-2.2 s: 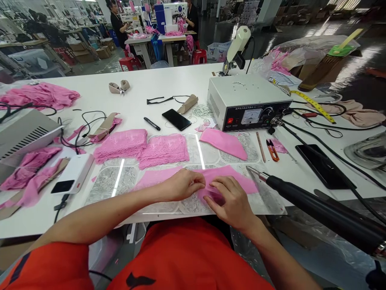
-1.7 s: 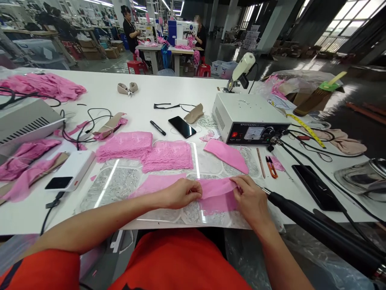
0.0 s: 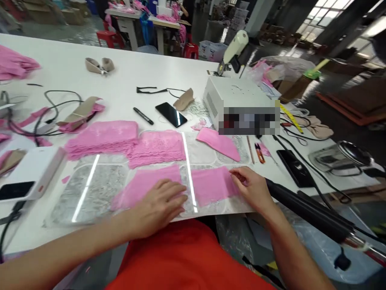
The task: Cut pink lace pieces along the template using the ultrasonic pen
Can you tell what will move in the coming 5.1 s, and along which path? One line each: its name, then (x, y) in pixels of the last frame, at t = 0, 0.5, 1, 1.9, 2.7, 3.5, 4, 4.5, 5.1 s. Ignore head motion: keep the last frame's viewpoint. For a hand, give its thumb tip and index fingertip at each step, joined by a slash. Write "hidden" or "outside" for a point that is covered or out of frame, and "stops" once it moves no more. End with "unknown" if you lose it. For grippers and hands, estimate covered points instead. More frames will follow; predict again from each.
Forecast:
black ultrasonic pen: (305, 209) (305, 209) (305, 209) (305, 209) (305, 209) (305, 209) (308, 213) (359, 229) (359, 230)
left hand: (183, 205)/(187, 200) (190, 197)/(197, 197) (190, 196)/(200, 197) (191, 201)/(196, 193) (190, 195)/(201, 195) (222, 201)/(235, 190) (224, 201)/(234, 191) stops
right hand: (232, 175)/(228, 173) (254, 194)/(246, 188) (247, 202)/(243, 192) (244, 204)/(243, 195) (245, 204)/(247, 195) (247, 203)/(249, 194) (282, 197)/(299, 186) (349, 215)/(332, 202) (332, 212)/(324, 203)

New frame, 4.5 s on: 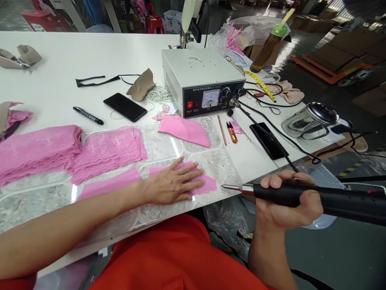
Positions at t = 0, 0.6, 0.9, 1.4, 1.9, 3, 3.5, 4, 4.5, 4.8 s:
black ultrasonic pen: (317, 201) (316, 203) (313, 201) (306, 200) hidden (208, 206) (205, 207) (205, 206) (195, 204) (195, 204)
left hand: (193, 198)/(203, 183) (193, 199)/(203, 182) (193, 198)/(203, 182) (192, 199)/(202, 183) (138, 205)/(157, 201) (141, 206)/(160, 202) (141, 205)/(159, 202) (119, 215)/(138, 201) (113, 226)/(132, 212) (113, 227)/(132, 213)
right hand: (307, 190)/(290, 179) (290, 191)/(282, 182) (285, 191)/(279, 182) (284, 194)/(281, 183) unknown

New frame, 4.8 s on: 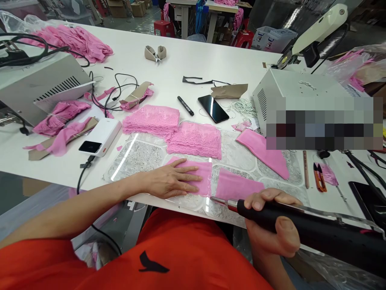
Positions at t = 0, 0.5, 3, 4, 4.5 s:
left hand: (185, 194)/(199, 193) (186, 194)/(199, 194) (166, 177)/(175, 174) (159, 176)/(168, 171) (159, 175)/(169, 171)

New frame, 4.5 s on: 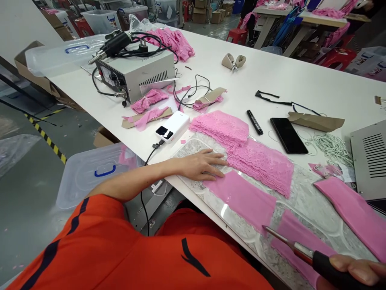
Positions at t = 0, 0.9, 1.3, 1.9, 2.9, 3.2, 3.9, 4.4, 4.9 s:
black ultrasonic pen: hidden (288, 220) (275, 212) (280, 213) (333, 198) (329, 196) outside outside outside
left hand: (215, 180)/(223, 179) (216, 181)/(224, 179) (216, 181)/(224, 179) (215, 180)/(221, 178) (221, 183)/(229, 182) (221, 183)/(229, 182) (243, 197)/(247, 198) (262, 220)/(268, 212) (263, 220)/(271, 213)

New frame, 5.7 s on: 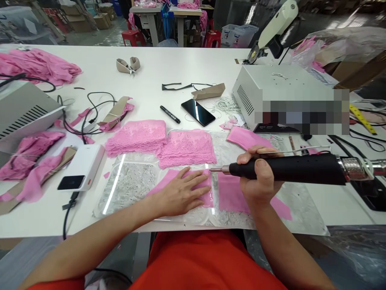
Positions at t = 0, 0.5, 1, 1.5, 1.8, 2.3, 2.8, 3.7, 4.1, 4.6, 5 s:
black ultrasonic pen: (286, 170) (300, 178) (295, 179) (311, 192) (306, 193) (300, 188) (255, 169) (228, 164) (222, 162) (198, 165) (194, 168)
left hand: (204, 202)/(211, 189) (203, 213)/(210, 199) (203, 219)/(211, 205) (201, 222)/(210, 210) (201, 223)/(210, 209) (193, 213)/(200, 197) (170, 194)/(176, 181) (167, 194)/(171, 182) (166, 197)/(168, 184) (148, 213)/(153, 197) (149, 213)/(153, 199)
right hand: (257, 161)/(261, 155) (268, 172)/(268, 166) (258, 172)/(260, 168) (274, 187)/(270, 178) (268, 188)/(266, 180) (264, 182)/(262, 174) (226, 162)/(230, 156) (202, 160)/(206, 155) (199, 159)/(204, 155) (178, 164)/(181, 158) (175, 167)/(178, 161)

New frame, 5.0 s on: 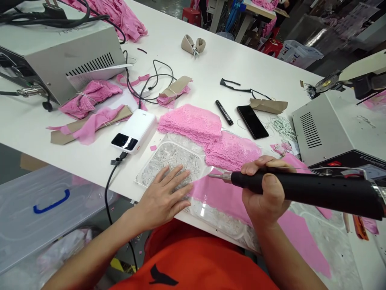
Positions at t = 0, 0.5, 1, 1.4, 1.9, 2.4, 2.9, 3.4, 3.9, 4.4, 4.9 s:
black ultrasonic pen: (306, 188) (299, 188) (288, 189) (284, 189) (273, 195) (293, 196) outside outside outside outside outside
left hand: (187, 200)/(193, 187) (185, 202)/(191, 188) (182, 203)/(188, 189) (183, 204)/(188, 189) (183, 209)/(187, 192) (180, 201)/(191, 191) (270, 225)/(272, 223) (267, 223)/(273, 216) (263, 222)/(270, 215) stops
right hand: (264, 174)/(268, 168) (259, 174)/(264, 170) (254, 177)/(258, 172) (250, 178)/(255, 175) (235, 184)/(239, 176) (260, 184)/(263, 175) outside outside outside/(384, 205) (379, 210)/(374, 201) (370, 206)/(372, 204)

